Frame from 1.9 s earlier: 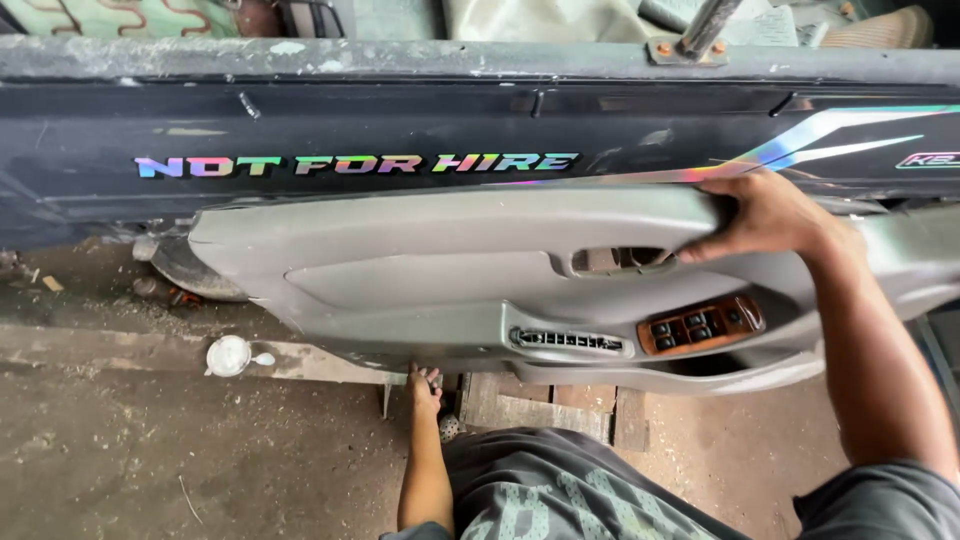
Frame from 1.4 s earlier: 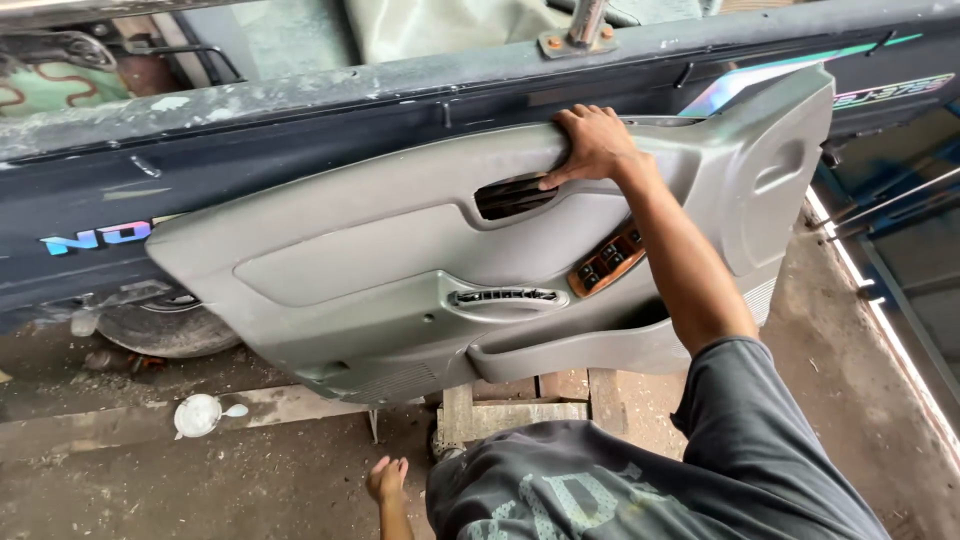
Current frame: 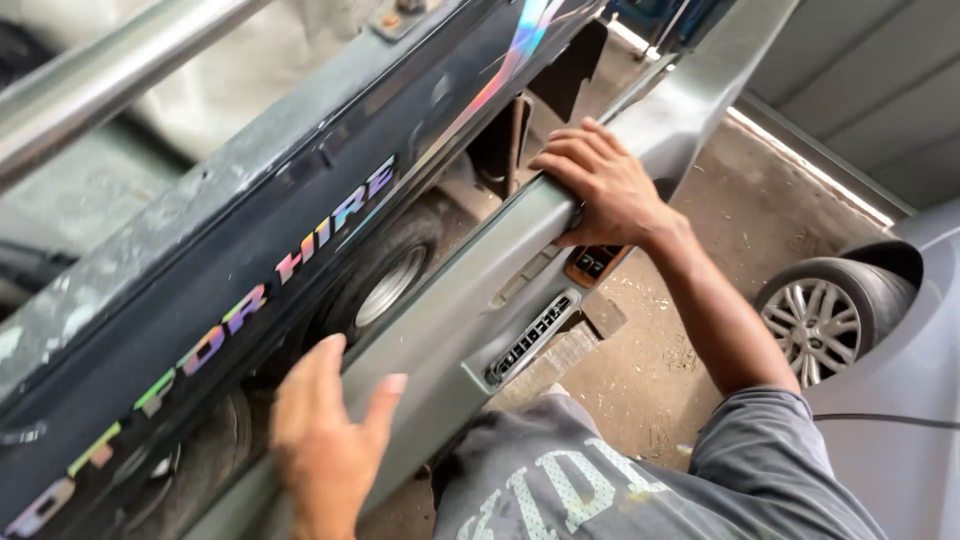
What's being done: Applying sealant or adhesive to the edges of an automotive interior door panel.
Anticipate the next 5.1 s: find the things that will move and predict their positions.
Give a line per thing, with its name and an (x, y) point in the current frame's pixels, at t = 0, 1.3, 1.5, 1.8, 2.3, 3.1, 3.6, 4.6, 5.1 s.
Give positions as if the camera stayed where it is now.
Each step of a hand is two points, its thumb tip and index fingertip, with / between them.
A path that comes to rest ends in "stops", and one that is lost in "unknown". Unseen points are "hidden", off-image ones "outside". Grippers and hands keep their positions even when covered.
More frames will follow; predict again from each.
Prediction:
gray car door panel: (473, 322) (585, 233) (589, 229) (588, 226) (601, 214) (594, 233) (587, 242) (567, 251) (564, 244)
left hand: (382, 379)/(325, 345) (646, 171)/(615, 99) (646, 164)/(605, 113) (635, 158)/(616, 162) (642, 161)/(632, 170) (648, 208)/(604, 149) (644, 212)/(594, 155) (615, 162)/(590, 130) (633, 192)/(587, 137)
right hand: (555, 238)/(531, 158) (655, 171)/(643, 86) (661, 174)/(654, 93) (662, 192)/(653, 108) (668, 183)/(660, 82) (657, 195)/(641, 113) (658, 200)/(641, 118) (645, 181)/(630, 105) (649, 176)/(636, 91)

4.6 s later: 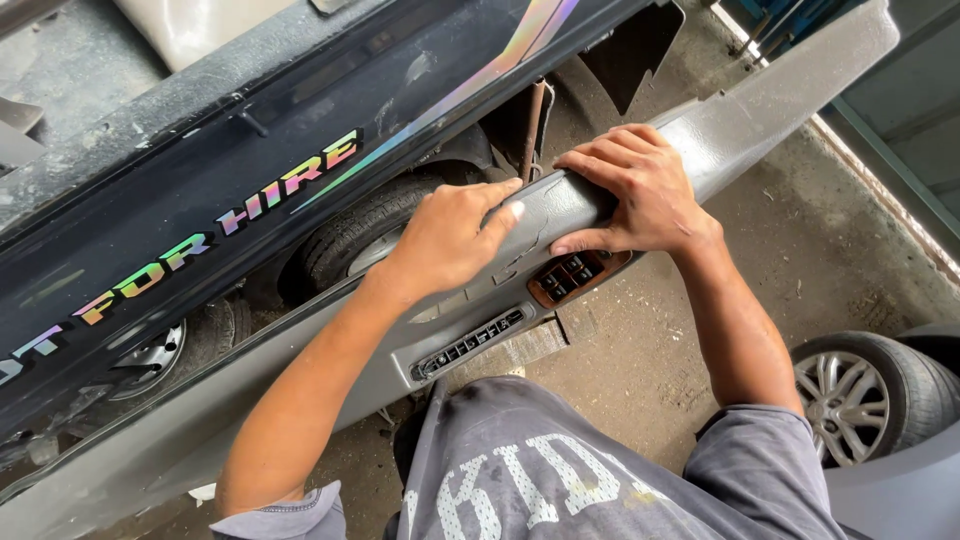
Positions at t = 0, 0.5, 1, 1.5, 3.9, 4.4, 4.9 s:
gray car door panel: (442, 312) (439, 303) (437, 296) (413, 315) hidden hidden hidden
small round container of white compound: hidden (196, 495) (196, 495) hidden (338, 480) (467, 356) (460, 327)
left hand: (525, 226)/(516, 177) (544, 262)/(506, 187) (548, 273)/(509, 192) (556, 273)/(518, 197) (334, 509)/(327, 508) (458, 400)/(453, 396) (455, 380)/(459, 382)
right hand: (554, 256)/(563, 163) (557, 253)/(566, 150) (561, 268)/(556, 171) (536, 309)/(528, 179) unknown

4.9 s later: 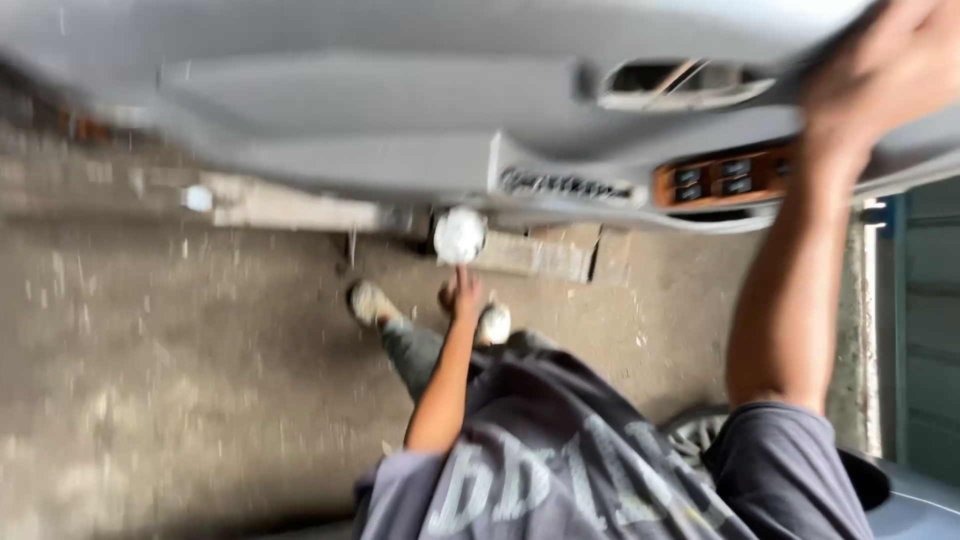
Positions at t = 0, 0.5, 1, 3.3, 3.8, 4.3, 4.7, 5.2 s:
gray car door panel: hidden (684, 59) (669, 84) hidden hidden hidden (704, 123) (725, 89)
left hand: (470, 267)/(471, 271) (882, 91)/outside (857, 112)/(933, 7) unknown

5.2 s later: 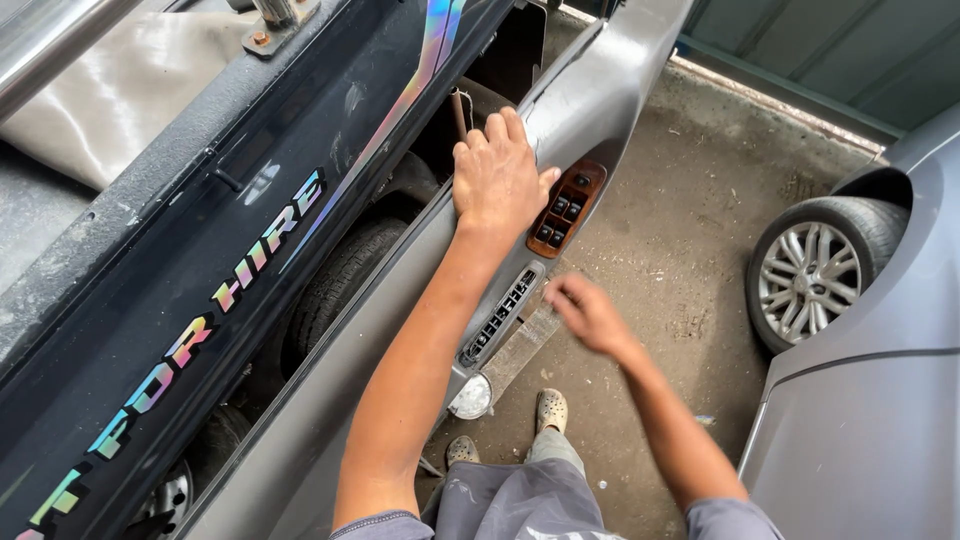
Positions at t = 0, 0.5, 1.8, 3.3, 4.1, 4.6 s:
gray car door panel: (435, 300) (458, 282) (449, 297) (450, 293) stops
left hand: (557, 174)/(500, 112) (553, 186)/(506, 120) (554, 186)/(509, 130) (554, 190)/(505, 123) stops
right hand: (549, 298)/(548, 299) (548, 118)/(547, 106) (543, 121)/(531, 113) (551, 117)/(544, 110) (540, 121)/(530, 112) (547, 115)/(527, 111)

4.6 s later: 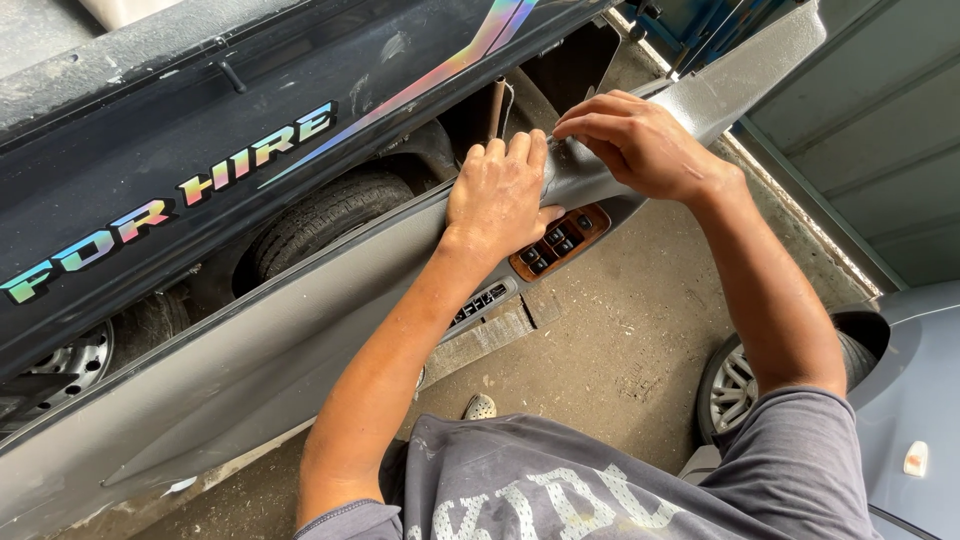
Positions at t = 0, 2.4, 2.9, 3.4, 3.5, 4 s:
gray car door panel: (420, 278) hidden hidden (419, 314) (419, 317) (408, 285)
right hand: (576, 144)/(558, 133) (446, 384)/(454, 379) (457, 374)/(458, 377) (458, 394)/(461, 383) (471, 391)/(472, 385) (597, 158)/(599, 148)

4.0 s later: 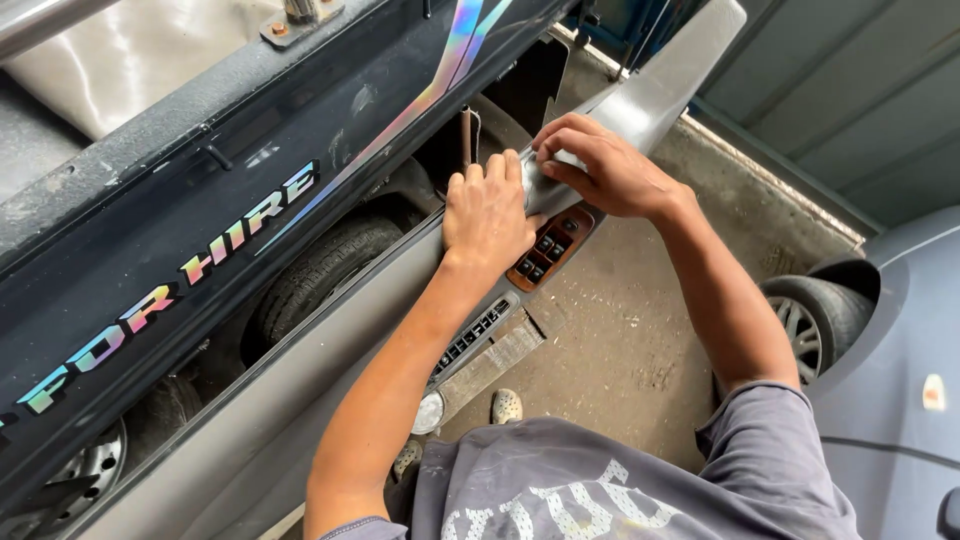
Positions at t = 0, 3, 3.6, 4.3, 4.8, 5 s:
gray car door panel: (413, 307) (405, 328) (390, 334) (425, 298) (418, 291) (420, 290)
left hand: (540, 219)/(506, 156) (560, 198)/(556, 203) (539, 202)/(495, 156) (534, 218)/(495, 150) stops
right hand: (548, 174)/(549, 166) (457, 413)/(461, 416) (484, 381)/(486, 377) (532, 147)/(526, 133) stops

